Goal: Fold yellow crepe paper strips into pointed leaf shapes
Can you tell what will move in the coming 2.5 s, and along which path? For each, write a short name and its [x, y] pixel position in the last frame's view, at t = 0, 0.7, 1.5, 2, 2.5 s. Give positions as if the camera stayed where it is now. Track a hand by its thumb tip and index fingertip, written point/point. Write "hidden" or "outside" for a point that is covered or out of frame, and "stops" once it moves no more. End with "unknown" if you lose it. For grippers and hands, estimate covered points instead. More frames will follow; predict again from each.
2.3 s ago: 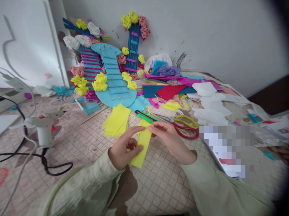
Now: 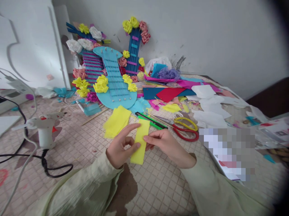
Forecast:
yellow crepe paper strip: [141, 142] [139, 140] [140, 140] [138, 143] [132, 144]
left hand: [141, 143]/[140, 126] [139, 141]/[138, 124] [140, 141]/[138, 124] [144, 140]/[141, 143] [138, 135]/[135, 142]
right hand: [144, 138]/[143, 144] [142, 142]/[142, 150] [140, 143]/[138, 148] [137, 148]/[137, 154] [135, 152]/[135, 163]

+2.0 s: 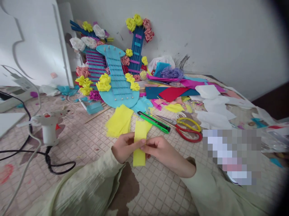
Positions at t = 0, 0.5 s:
left hand: [147, 140]/[143, 143] [141, 135]/[137, 142]
right hand: [140, 147]/[139, 154] [137, 152]/[137, 163]

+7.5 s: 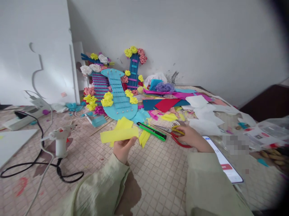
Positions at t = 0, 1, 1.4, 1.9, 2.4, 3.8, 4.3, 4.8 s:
yellow crepe paper strip: [120, 134] [123, 112] [125, 114] [126, 115] [127, 115] [125, 117] stops
scissors with red and yellow handles: [174, 133] [159, 129] [154, 136] stops
left hand: [137, 138]/[136, 141] [142, 112]/[141, 109] [144, 114]/[143, 110] [145, 115]/[143, 111] [144, 115]/[143, 113] [131, 109]/[138, 104] stops
right hand: [178, 137]/[174, 130] [157, 133]/[152, 132] [151, 138]/[149, 138] [148, 139]/[148, 137] [146, 140]/[149, 136] [148, 140]/[150, 139] stops

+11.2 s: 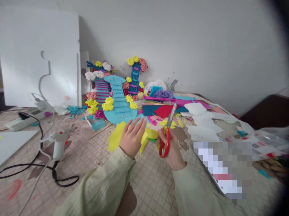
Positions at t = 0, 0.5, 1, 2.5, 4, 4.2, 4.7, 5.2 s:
yellow crepe paper strip: [147, 133] [139, 130] [135, 145] [139, 162] [135, 159] [136, 160] [139, 164] [138, 165]
scissors with red and yellow handles: [168, 129] [170, 126] [176, 135] [175, 141] stops
left hand: [145, 133]/[150, 120] [140, 127]/[144, 120] [132, 133]/[142, 133] [143, 152]/[146, 145] [142, 148]/[141, 147] [142, 149]/[141, 145] [145, 151]/[142, 145] [144, 153]/[142, 146]
right hand: [160, 130]/[162, 134] [162, 130]/[166, 130] [176, 136]/[179, 135] [144, 145]/[144, 143] [145, 148]/[140, 148] [147, 145]/[143, 143] [143, 147]/[142, 148] [143, 145]/[142, 149]

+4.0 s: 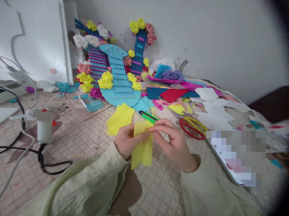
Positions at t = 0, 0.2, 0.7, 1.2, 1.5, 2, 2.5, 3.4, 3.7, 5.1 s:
yellow crepe paper strip: [143, 146] [144, 147] [146, 151] [145, 152] [145, 153] [146, 154] [146, 152] [145, 153] [144, 152] [144, 150]
left hand: [152, 133]/[149, 131] [151, 134]/[149, 130] [155, 137]/[149, 129] [153, 139]/[150, 131] [154, 139]/[149, 130] [153, 140]/[148, 127] [153, 141]/[149, 130] [153, 139]/[150, 129] [154, 137]/[148, 127] [151, 130]/[147, 131]
right hand: [156, 133]/[148, 132] [158, 129]/[152, 127] [152, 131]/[150, 133] [153, 130]/[150, 134] [152, 130]/[148, 133] [152, 131]/[149, 133] [153, 129]/[148, 129] [152, 131]/[147, 133] [152, 132]/[148, 134] [152, 135]/[149, 139]

